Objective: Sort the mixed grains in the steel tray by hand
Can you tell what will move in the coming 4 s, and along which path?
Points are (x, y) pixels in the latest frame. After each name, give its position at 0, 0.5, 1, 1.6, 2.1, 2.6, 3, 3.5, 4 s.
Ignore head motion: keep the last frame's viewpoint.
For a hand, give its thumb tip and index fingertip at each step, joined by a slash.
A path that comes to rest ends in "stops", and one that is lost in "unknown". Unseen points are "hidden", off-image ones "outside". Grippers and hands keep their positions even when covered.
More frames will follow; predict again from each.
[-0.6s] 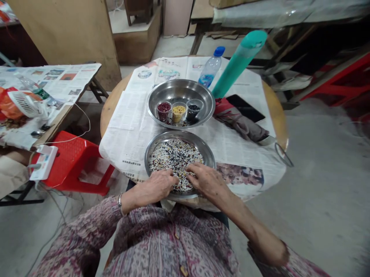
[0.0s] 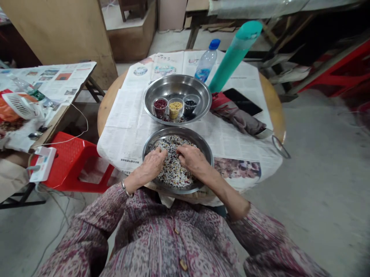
left hand: (161, 161)/(165, 158) (188, 175)/(192, 175) (166, 155)/(164, 152) (190, 162)/(199, 157) (189, 150)/(189, 147) (186, 177)/(192, 168) (173, 150)/(170, 145) (185, 167)/(191, 166) (172, 165)/(169, 152)
right hand: (181, 156)/(176, 157) (199, 161)/(188, 154) (193, 170)/(185, 165) (193, 174)/(190, 180) (196, 176)/(189, 179) (196, 175)/(191, 169) (196, 174)/(192, 168) stops

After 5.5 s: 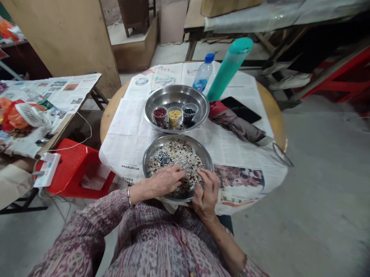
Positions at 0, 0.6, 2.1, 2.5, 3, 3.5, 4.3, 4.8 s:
left hand: (180, 181)/(182, 179) (166, 157)/(166, 155) (161, 178)/(169, 179) (164, 160)/(170, 157) (161, 171)/(163, 174) (160, 167)/(165, 168) (152, 168)/(162, 161) (152, 166)/(162, 160)
right hand: (197, 183)/(197, 171) (197, 183)/(196, 171) (181, 178)/(176, 178) (175, 163)/(170, 159) (174, 188)/(169, 190) (170, 156)/(175, 148) (164, 151)/(166, 145) (178, 178)/(178, 179)

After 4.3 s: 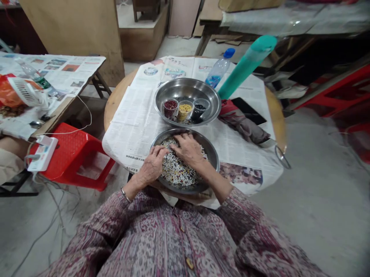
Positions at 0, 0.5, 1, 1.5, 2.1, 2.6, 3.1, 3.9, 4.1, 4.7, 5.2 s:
left hand: (158, 159)/(169, 153) (159, 157)/(170, 153) (160, 159)/(171, 154) (160, 158)/(171, 150) (160, 158)/(171, 149) (161, 158)/(171, 150) (163, 156)/(172, 146) (171, 160)/(172, 158) (171, 161)/(171, 161) (168, 159)/(173, 160) (163, 151)/(174, 141)
right hand: (171, 144)/(173, 138) (184, 171)/(183, 172) (178, 153)/(179, 142) (173, 171)/(167, 172) (187, 159)/(185, 148) (169, 178)/(162, 177) (169, 151)/(168, 144) (184, 168)/(181, 171) (187, 151)/(185, 147) (193, 152)/(187, 151) (183, 158)/(176, 157)

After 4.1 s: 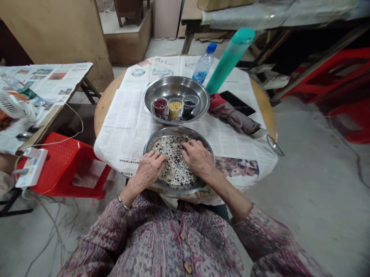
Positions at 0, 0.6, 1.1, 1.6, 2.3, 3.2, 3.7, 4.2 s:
left hand: (166, 161)/(166, 161) (162, 160)/(167, 161) (157, 153)/(167, 141) (171, 158)/(175, 153) (164, 178)/(163, 181) (170, 154)/(174, 152) (198, 167)/(201, 157) (160, 159)/(162, 156)
right hand: (182, 150)/(179, 146) (188, 151)/(182, 149) (177, 157)/(171, 157) (178, 158)/(174, 153) (182, 182)/(178, 185) (186, 161)/(178, 158) (210, 155)/(203, 153) (200, 157)/(195, 153)

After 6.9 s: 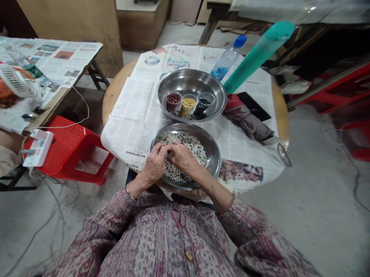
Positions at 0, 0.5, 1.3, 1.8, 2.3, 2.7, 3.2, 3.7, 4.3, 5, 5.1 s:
left hand: (161, 154)/(172, 149) (160, 155)/(172, 150) (160, 154)/(171, 147) (161, 153)/(172, 148) (161, 154)/(172, 148) (161, 154)/(172, 145) (162, 154)/(172, 148) (162, 153)/(173, 148) (193, 164)/(196, 166) (178, 162)/(180, 148) (184, 171)/(190, 159)
right hand: (169, 155)/(164, 152) (178, 174)/(173, 175) (176, 155)/(171, 157) (184, 160)/(179, 159) (168, 163)/(164, 160) (174, 142)/(170, 142) (183, 170)/(178, 161) (184, 151)/(179, 151) (206, 159)/(198, 152) (201, 163)/(195, 161) (204, 164)/(199, 160)

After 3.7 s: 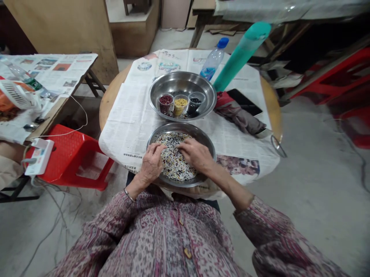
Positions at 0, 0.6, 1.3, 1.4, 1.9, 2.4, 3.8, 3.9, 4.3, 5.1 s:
left hand: (158, 154)/(168, 148) (190, 162)/(193, 164) (175, 161)/(176, 147) (182, 170)/(186, 158) (194, 159)/(198, 141) (174, 150)/(178, 150) (176, 156)/(182, 153) (185, 155)/(192, 154) (171, 149)/(176, 151) (165, 156)/(170, 155)
right hand: (180, 150)/(176, 150) (201, 157)/(193, 150) (196, 161)/(191, 159) (200, 161)/(194, 158) (205, 162)/(200, 158) (203, 163)/(197, 163) (202, 163)/(195, 163) (202, 163)/(196, 162) (203, 163)/(196, 162) (184, 153)/(181, 148)

